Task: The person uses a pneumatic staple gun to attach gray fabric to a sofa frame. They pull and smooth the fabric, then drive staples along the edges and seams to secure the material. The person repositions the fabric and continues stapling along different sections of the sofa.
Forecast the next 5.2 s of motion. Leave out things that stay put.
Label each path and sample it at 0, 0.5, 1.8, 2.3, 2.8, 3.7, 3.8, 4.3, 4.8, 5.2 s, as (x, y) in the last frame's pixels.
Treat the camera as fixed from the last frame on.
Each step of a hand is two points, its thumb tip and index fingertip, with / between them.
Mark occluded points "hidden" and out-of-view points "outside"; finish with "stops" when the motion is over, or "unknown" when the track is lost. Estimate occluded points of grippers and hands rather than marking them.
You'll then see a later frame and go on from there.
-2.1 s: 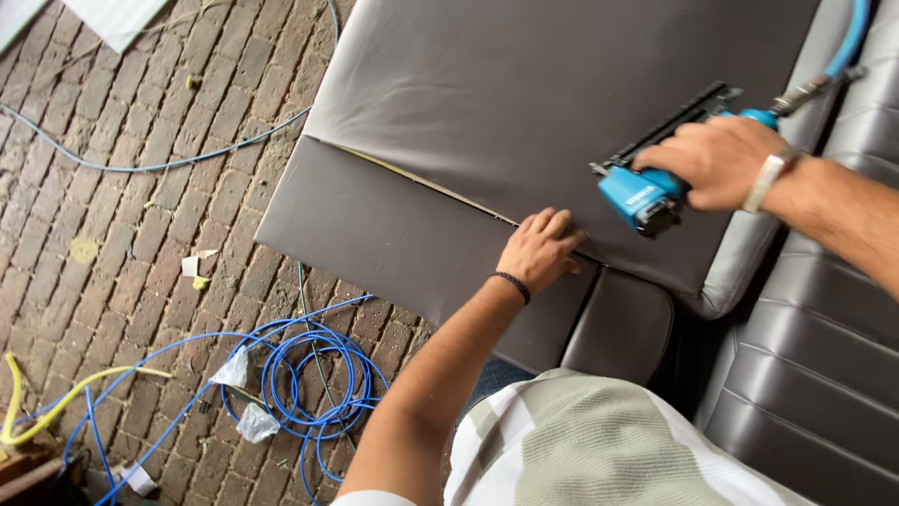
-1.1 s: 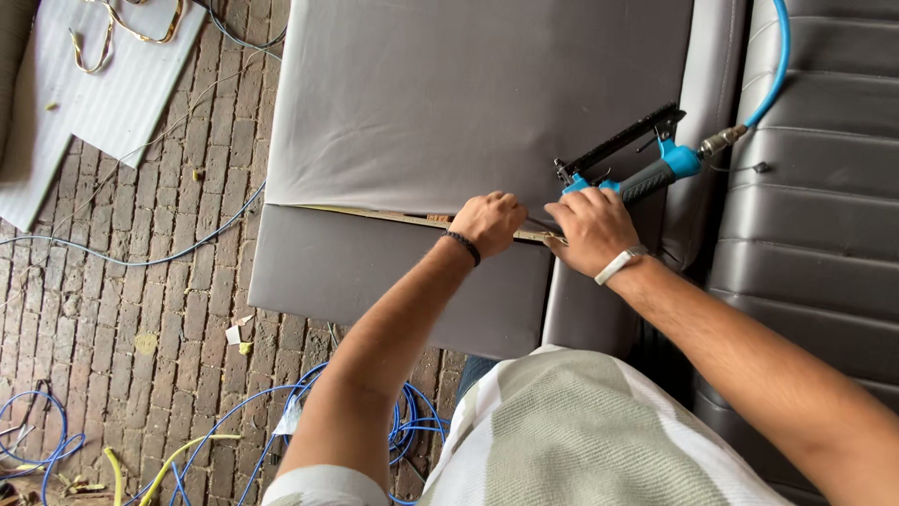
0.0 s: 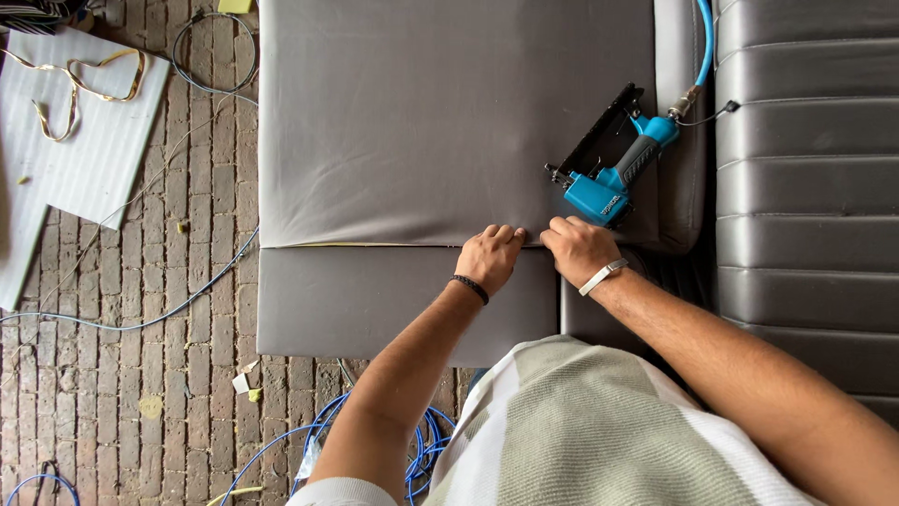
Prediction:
blue pneumatic staple gun: (615, 166) (615, 166) (573, 196) (554, 194) (552, 191) (513, 198) (510, 196) (482, 201) (466, 202) (446, 167)
gray upholstery fabric: (457, 124) (458, 125) (453, 164) (452, 161) (448, 154) (444, 137) (442, 143) (438, 143) (422, 147) (409, 106)
left hand: (512, 245)/(522, 228) (531, 273)/(537, 233) (532, 264)/(542, 241) (522, 261)/(519, 239) (468, 264)/(469, 232) (449, 268)/(458, 234) (447, 269)/(452, 233) (450, 258)/(455, 239) (403, 261)/(402, 244) (360, 226)/(374, 238)
right hand: (556, 239)/(556, 246) (554, 250)/(558, 252) (598, 203)/(574, 206) (571, 204)/(558, 204) (567, 203)/(548, 206) (525, 206)/(511, 209) (523, 206)/(511, 208) (496, 208)/(489, 206) (483, 209)/(469, 211) (454, 170)/(429, 177)

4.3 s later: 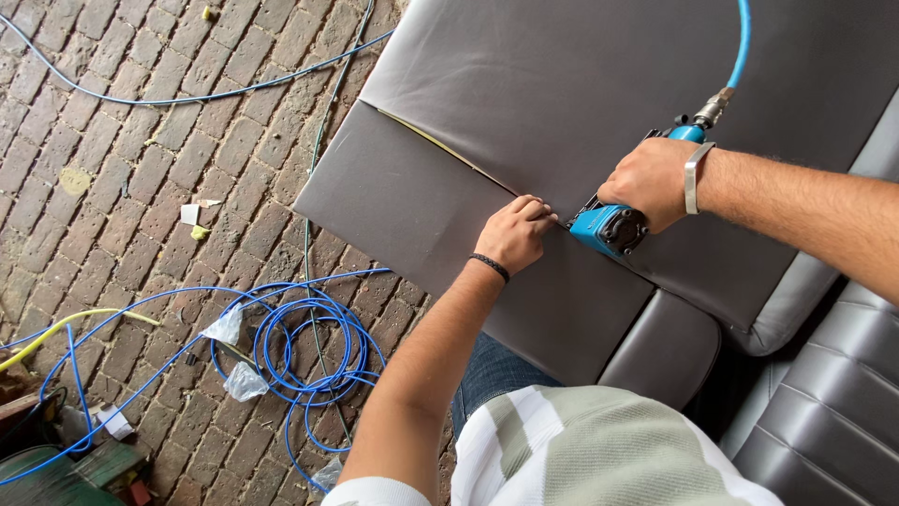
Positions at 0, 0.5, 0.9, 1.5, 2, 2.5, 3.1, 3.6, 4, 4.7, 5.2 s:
blue pneumatic staple gun: (628, 200) (612, 190) (617, 143) (426, 43) (408, 45) (407, 43) (403, 42) (407, 42) (412, 50) (434, 56) (442, 68)
gray upholstery fabric: (611, 112) (597, 102) (608, 45) (554, 76) (509, 63) (512, 64) (505, 69) (502, 68) (500, 62) (525, 71) (535, 68)
left hand: (536, 230)/(555, 215) (496, 206)/(509, 189) (479, 145)/(477, 165) (439, 124)/(452, 141) (436, 106)/(414, 121) (425, 101)/(405, 109) (408, 97)/(403, 104) (411, 107)/(400, 126) (415, 121)/(412, 134) (451, 121)/(463, 143) (468, 135)/(478, 160)
right hand: (638, 215)/(630, 208) (625, 208)/(605, 201) (623, 152)/(590, 142) (438, 53)/(427, 40) (424, 53)/(406, 41) (427, 50)/(407, 38) (424, 49)/(409, 37) (427, 52)/(411, 41) (432, 60)/(419, 45) (452, 69)/(437, 54) (460, 76)/(450, 63)

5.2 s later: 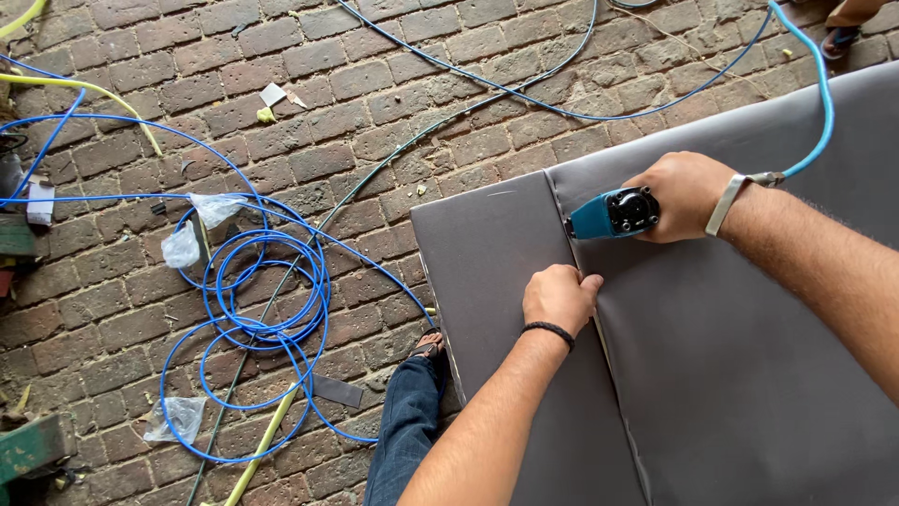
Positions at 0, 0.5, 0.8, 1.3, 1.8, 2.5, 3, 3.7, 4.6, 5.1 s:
blue pneumatic staple gun: (628, 211) (633, 229) (637, 240) (642, 259) (649, 284) (660, 307) (659, 318) (661, 397) (364, 72) outside
gray upholstery fabric: (751, 316) (754, 329) (761, 338) (774, 345) (772, 357) (778, 381) (842, 406) (842, 406) (842, 406) hidden
left hand: (599, 277)/(587, 301) (597, 275)/(588, 305) (608, 298)/(585, 309) (596, 304)/(564, 291) (591, 314)/(564, 299) (603, 339)/(584, 310) (588, 339)/(574, 313) (602, 410)/(620, 315) (216, 117)/(236, 131) outside
right hand: (637, 229)/(637, 212) (647, 250)/(645, 233) (653, 260)/(649, 244) (658, 276)/(657, 262) (672, 299)/(658, 283) (680, 319)/(665, 301) (669, 324)/(655, 305) (677, 370)/(651, 355) (413, 57)/(391, 39) outside

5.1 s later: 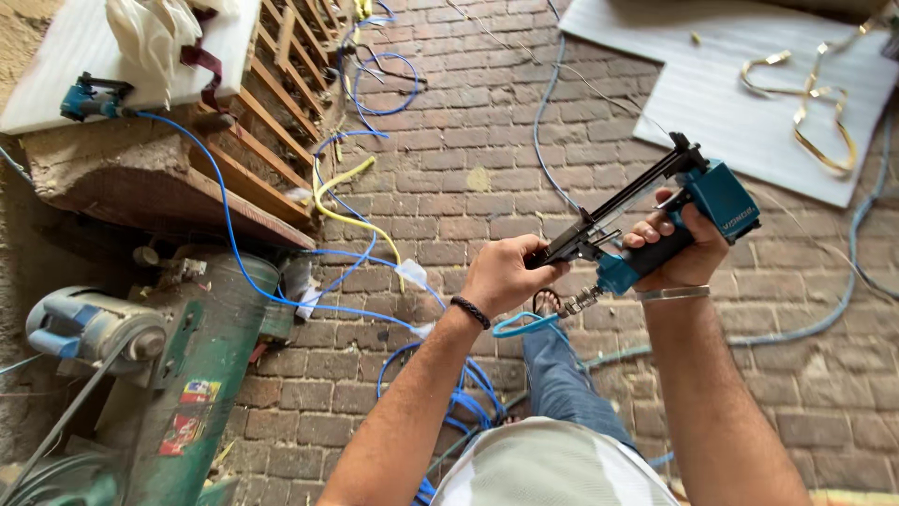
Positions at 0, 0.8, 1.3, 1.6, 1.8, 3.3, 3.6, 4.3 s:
blue pneumatic staple gun: (660, 222) outside outside outside outside outside outside outside
left hand: (565, 268)/(552, 255) outside outside outside outside outside outside outside
right hand: (694, 208)/(665, 193) outside outside outside outside outside outside outside

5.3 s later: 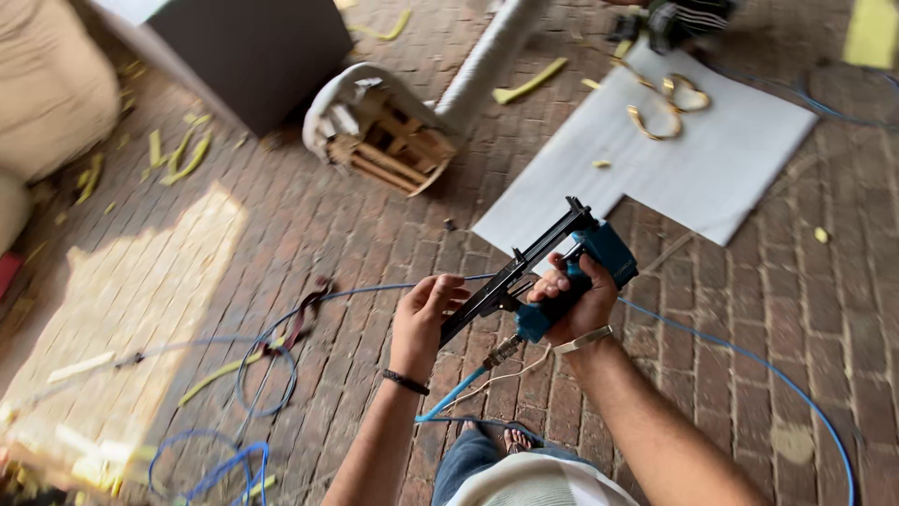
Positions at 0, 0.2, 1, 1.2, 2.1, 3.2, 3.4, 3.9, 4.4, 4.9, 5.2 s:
blue pneumatic staple gun: (556, 278) (681, 280) outside outside outside hidden outside outside outside outside outside
strip of staples: (549, 326) (616, 276) hidden hidden hidden hidden hidden hidden hidden hidden hidden
left hand: (442, 278)/(461, 279) (586, 308)/(595, 273) outside outside outside outside outside outside outside outside outside
right hand: (587, 257)/(556, 260) (725, 277)/(685, 274) outside outside outside unknown

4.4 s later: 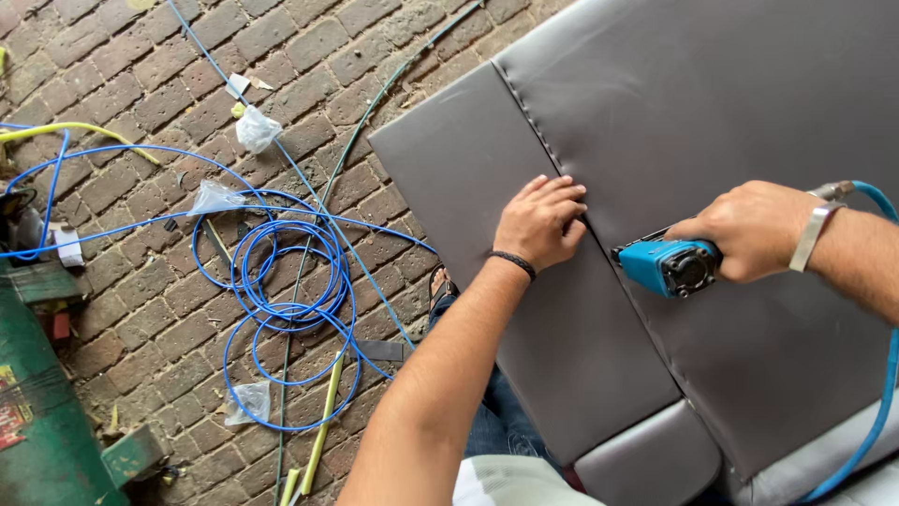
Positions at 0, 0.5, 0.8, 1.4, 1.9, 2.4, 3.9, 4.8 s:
blue pneumatic staple gun: (680, 260) (672, 243) (670, 224) (652, 183) (634, 163) (796, 428) (594, 405) (577, 406)
gray upholstery fabric: (730, 176) (730, 176) (730, 176) (730, 176) (730, 176) (730, 176) (763, 129) (776, 151)
left hand: (575, 218)/(580, 211) (555, 216)/(572, 209) (533, 187)/(547, 169) (527, 176)/(537, 166) (527, 178)/(533, 172) (626, 307)/(636, 284) (695, 424)/(700, 414) (698, 430)/(697, 422)
right hand: (717, 260)/(663, 238) (706, 234)/(653, 218) (701, 220)/(653, 206) (691, 174)/(644, 169) (655, 182)/(626, 151) (785, 440)/(780, 437) (574, 422)/(620, 411) (702, 443)/(721, 449)

